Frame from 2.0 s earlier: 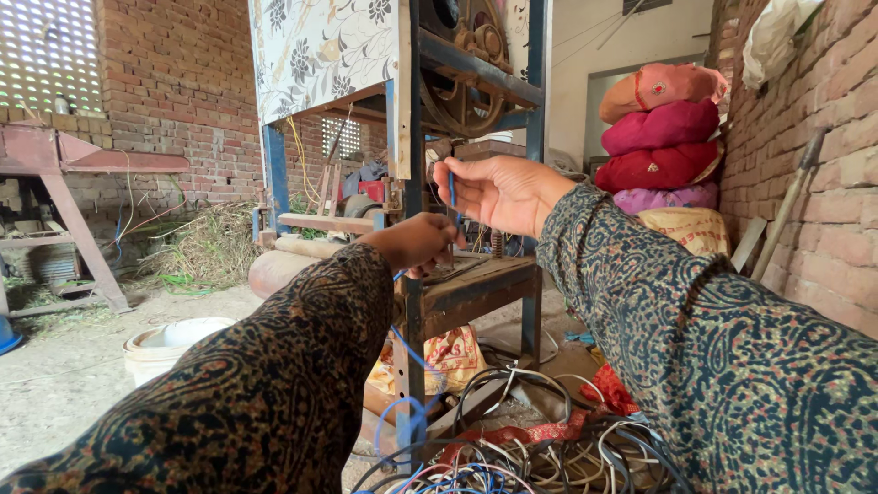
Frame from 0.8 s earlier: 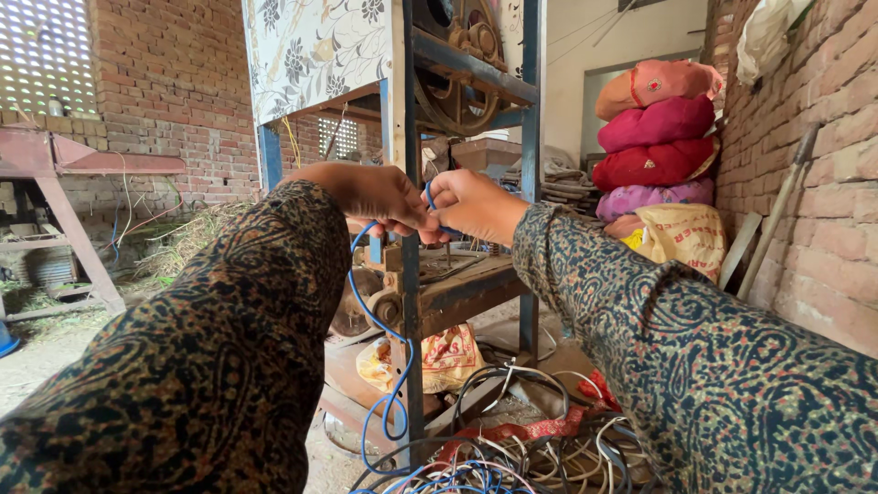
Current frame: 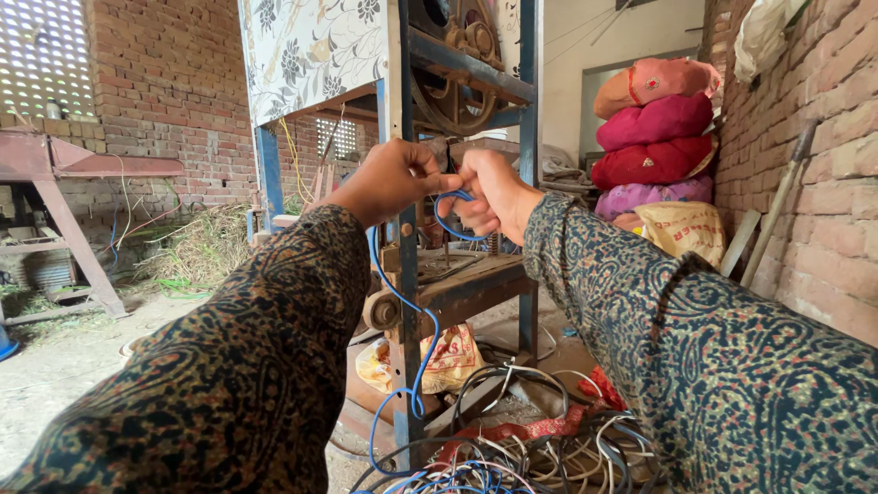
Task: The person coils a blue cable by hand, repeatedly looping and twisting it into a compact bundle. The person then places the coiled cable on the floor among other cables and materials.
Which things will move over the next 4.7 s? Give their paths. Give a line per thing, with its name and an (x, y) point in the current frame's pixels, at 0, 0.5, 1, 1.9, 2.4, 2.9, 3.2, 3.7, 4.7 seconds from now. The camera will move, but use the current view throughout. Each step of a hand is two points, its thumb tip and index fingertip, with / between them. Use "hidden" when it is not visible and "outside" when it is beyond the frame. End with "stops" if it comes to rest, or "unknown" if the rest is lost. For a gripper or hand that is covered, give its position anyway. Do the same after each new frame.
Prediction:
blue cable: (398, 294) (409, 293) (446, 291) (451, 301) (472, 300) (499, 292) (505, 290) (446, 295) (470, 279)
left hand: (453, 186)/(424, 194) (463, 170)/(441, 196) (466, 159)/(467, 167) (483, 180)/(477, 195) (483, 183)/(475, 204) (493, 185)/(475, 205) (495, 177)/(487, 190) (465, 196)/(451, 202) (464, 188)/(452, 198)
right hand: (461, 168)/(446, 208) (459, 148)/(474, 184) (473, 152)/(501, 172) (476, 162)/(485, 179) (526, 159)/(515, 177) (509, 165)/(515, 185) (507, 169)/(519, 185) (455, 167)/(468, 196) (496, 167)/(482, 186)

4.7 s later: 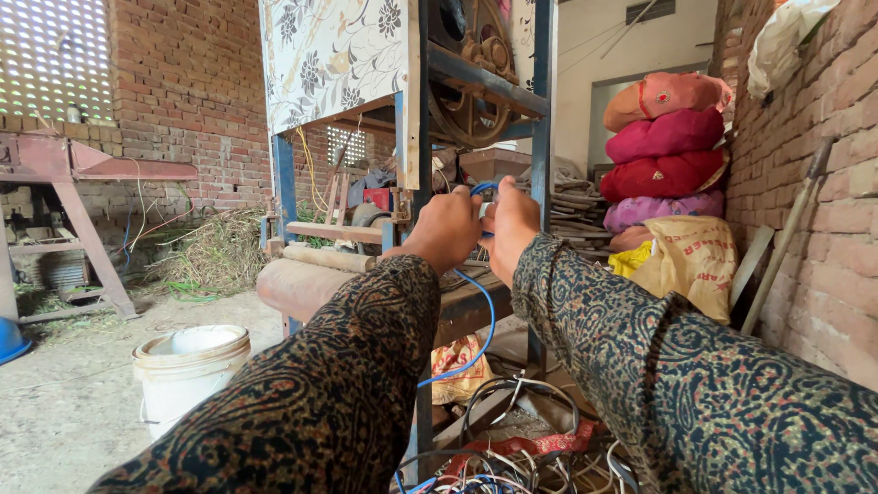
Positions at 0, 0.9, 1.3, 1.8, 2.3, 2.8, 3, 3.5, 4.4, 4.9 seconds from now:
blue cable: (481, 290) (408, 273) (394, 266) (469, 262) (488, 239) (492, 248) (501, 248) (476, 279) (508, 279) (509, 273)
left hand: (478, 200)/(466, 209) (380, 178)/(399, 191) (376, 186)/(401, 200) (411, 191)/(430, 200) (455, 182)/(460, 198) (468, 220)/(464, 241) (472, 218)/(470, 235) (477, 247)/(476, 260) (502, 255)/(505, 281) (486, 238)/(484, 259)
right hand: (509, 179)/(495, 198) (442, 217)/(432, 229) (411, 242)/(434, 225) (459, 165)/(455, 182) (506, 164)/(478, 187) (508, 196)/(496, 201) (491, 192)/(482, 196) (466, 219)/(473, 247) (498, 238)/(500, 249) (496, 235)/(487, 253)

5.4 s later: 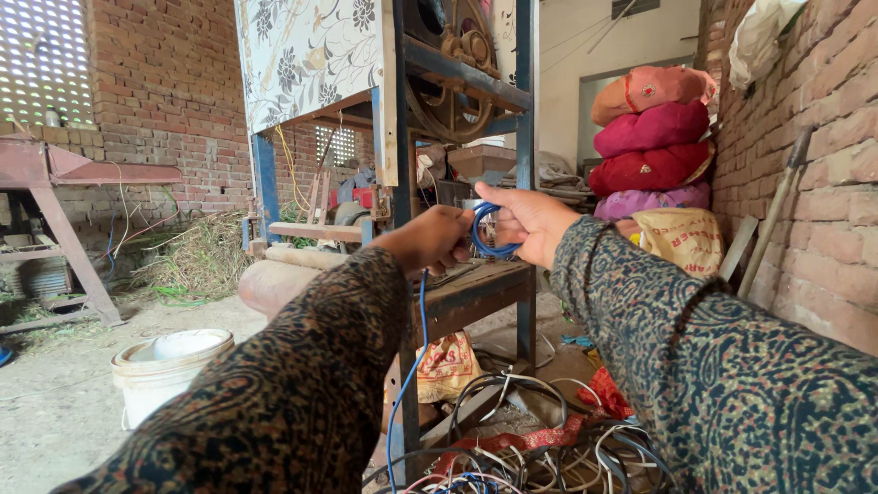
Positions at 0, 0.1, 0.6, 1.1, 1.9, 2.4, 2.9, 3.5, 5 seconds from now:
blue cable: (483, 244) (485, 245) (501, 217) (491, 275) (484, 272) (495, 223) (499, 206) (462, 308) (507, 305)
left hand: (474, 211)/(471, 240) (479, 207)/(483, 239) (493, 200)/(485, 217) (484, 235)/(478, 238) (486, 227)/(476, 228) (489, 210)/(472, 223) (492, 211)/(482, 225) (450, 293)/(437, 293) (503, 295)/(486, 302)
right hand: (481, 185)/(502, 203) (485, 185)/(502, 202) (519, 164)/(519, 185) (486, 217)/(483, 230) (489, 194)/(483, 224) (542, 194)/(516, 206) (530, 196)/(515, 208) (446, 266)/(449, 295) (513, 286)/(535, 311)

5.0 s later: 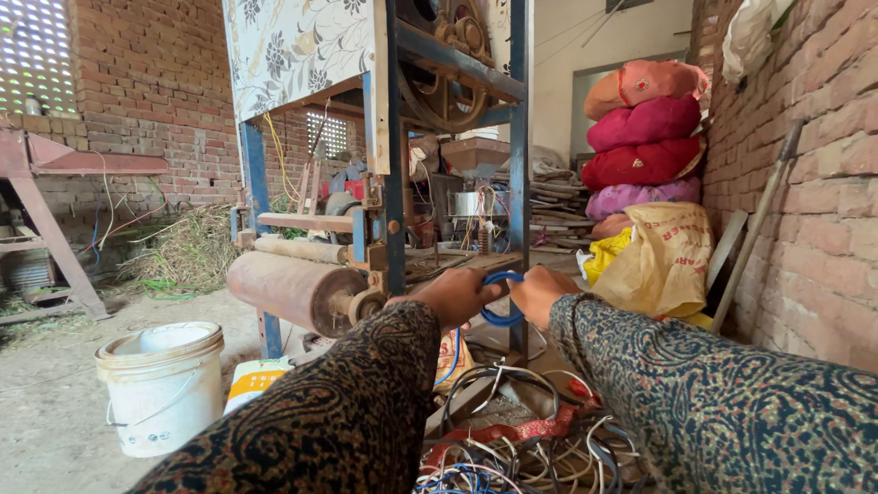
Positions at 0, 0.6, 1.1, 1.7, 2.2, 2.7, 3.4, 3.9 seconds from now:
blue cable: (501, 298) (488, 271) (473, 239) (499, 272) (484, 255) (473, 251) (491, 281) (513, 292)
left hand: (497, 287)/(480, 295) (478, 265)/(461, 273) (466, 251)/(451, 252) (496, 254)/(471, 250) (472, 257)/(450, 262) (466, 253)/(452, 255) (490, 272)/(483, 276) (518, 278)/(506, 281)
right hand: (508, 278)/(529, 303) (500, 279)/(492, 295) (482, 253)/(473, 274) (517, 267)/(519, 298) (502, 262)/(492, 278) (469, 269)/(474, 287) (493, 272)/(501, 274) (512, 281)/(535, 282)

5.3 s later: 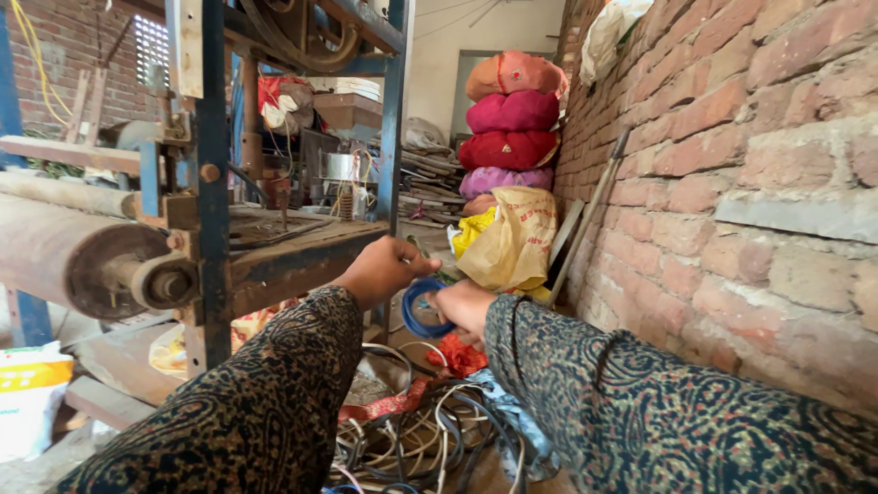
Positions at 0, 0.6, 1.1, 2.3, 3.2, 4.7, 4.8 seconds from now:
blue cable: (428, 307) (485, 326) (469, 361) (467, 400) (458, 360) (469, 398) (474, 398)
left hand: (435, 266)/(418, 275) (482, 287)/(469, 333) (465, 339)/(456, 368) (459, 386)/(444, 381) (453, 347)/(427, 354) (456, 384)/(448, 384) (456, 383)/(449, 385)
right hand: (429, 300)/(447, 321) (503, 312)/(504, 328) (491, 350)/(480, 373) (459, 399)/(478, 398) (471, 352)/(472, 380) (478, 388)/(482, 384) (478, 388)/(488, 381)

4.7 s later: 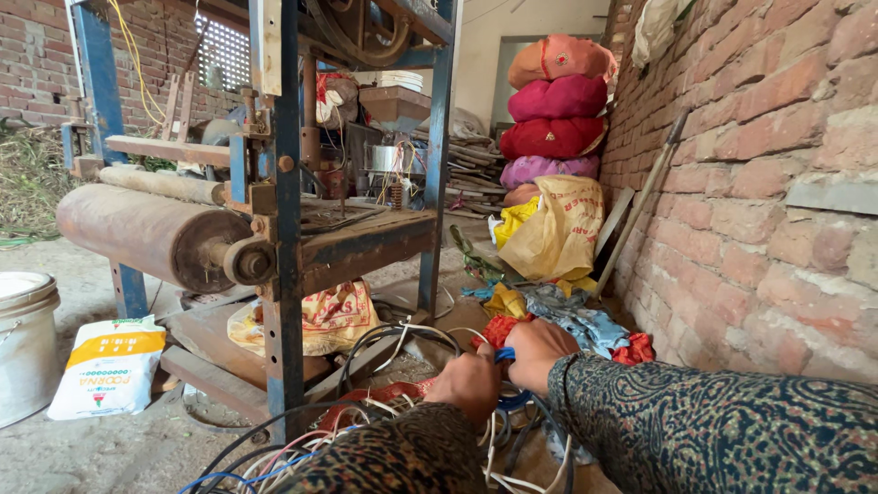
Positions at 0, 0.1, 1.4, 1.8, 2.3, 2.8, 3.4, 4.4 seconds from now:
blue cable: (506, 375) (511, 375) (513, 333) (512, 339) (515, 359) (523, 387) (508, 357) (513, 371)
left hand: (494, 360)/(485, 361) (494, 359)/(486, 361) (502, 331)/(485, 341) (499, 335)/(485, 345) (503, 348)/(491, 354) (506, 371)/(497, 369) (504, 340)/(482, 348) (488, 362)/(477, 365)
right hand: (515, 365)/(519, 362) (516, 365)/(525, 360) (522, 341)/(522, 352) (506, 343)/(518, 358) (512, 357)/(526, 354) (512, 378)/(505, 353) (505, 339)/(498, 341) (496, 358)/(488, 357)

